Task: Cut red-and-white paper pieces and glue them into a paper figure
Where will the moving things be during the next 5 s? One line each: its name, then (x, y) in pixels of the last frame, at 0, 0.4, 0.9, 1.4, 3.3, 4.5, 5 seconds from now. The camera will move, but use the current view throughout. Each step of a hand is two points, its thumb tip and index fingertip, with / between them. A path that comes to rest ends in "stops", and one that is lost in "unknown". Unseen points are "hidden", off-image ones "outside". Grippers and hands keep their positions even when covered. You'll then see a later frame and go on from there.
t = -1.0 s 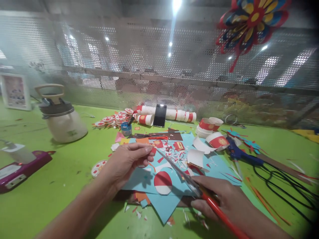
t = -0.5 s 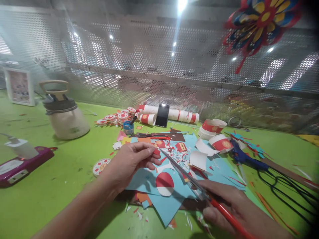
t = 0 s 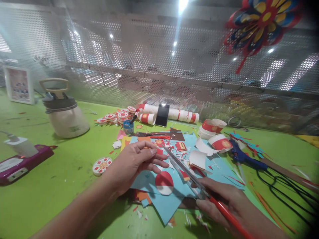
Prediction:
large scissors with red and yellow handles: (198, 185) (205, 180) (203, 179) (202, 174) hidden hidden (203, 189)
small red-and-white paper piece: (159, 152) (168, 165) (193, 200) (192, 205) (158, 147) (158, 150) (167, 161)
left hand: (160, 149)/(157, 153) (169, 162)/(167, 166) (199, 199)/(196, 204) (197, 203)/(193, 218) (162, 149)/(159, 156) (163, 151)/(159, 158) (169, 159)/(162, 167)
right hand: (197, 201)/(192, 196) (200, 193)/(192, 179) (195, 200)/(191, 178) (193, 196)/(188, 178) unknown

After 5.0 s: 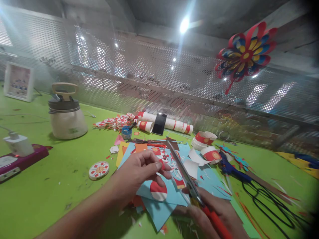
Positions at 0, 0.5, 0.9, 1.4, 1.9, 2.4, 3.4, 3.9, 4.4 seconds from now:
large scissors with red and yellow handles: (194, 193) (194, 200) (191, 211) (204, 195) (205, 192) (206, 190) (189, 196) (196, 190) (204, 184)
small red-and-white paper piece: (165, 166) hidden hidden hidden (187, 205) (185, 198) (158, 158) (154, 151) (168, 170)
left hand: (167, 164)/(160, 171) (172, 222)/(176, 226) (184, 236)/outside (192, 218)/(185, 221) (188, 201)/(185, 210) (187, 199)/(185, 208) (159, 155)/(157, 160) (154, 150)/(154, 152) (169, 166)/(167, 174)
right hand: (188, 203)/(182, 193) (188, 213)/(181, 195) (187, 229)/(181, 210) (189, 208)/(189, 191) (191, 210)/(189, 189) (191, 205)/(191, 188) (187, 221)/(183, 209) unknown

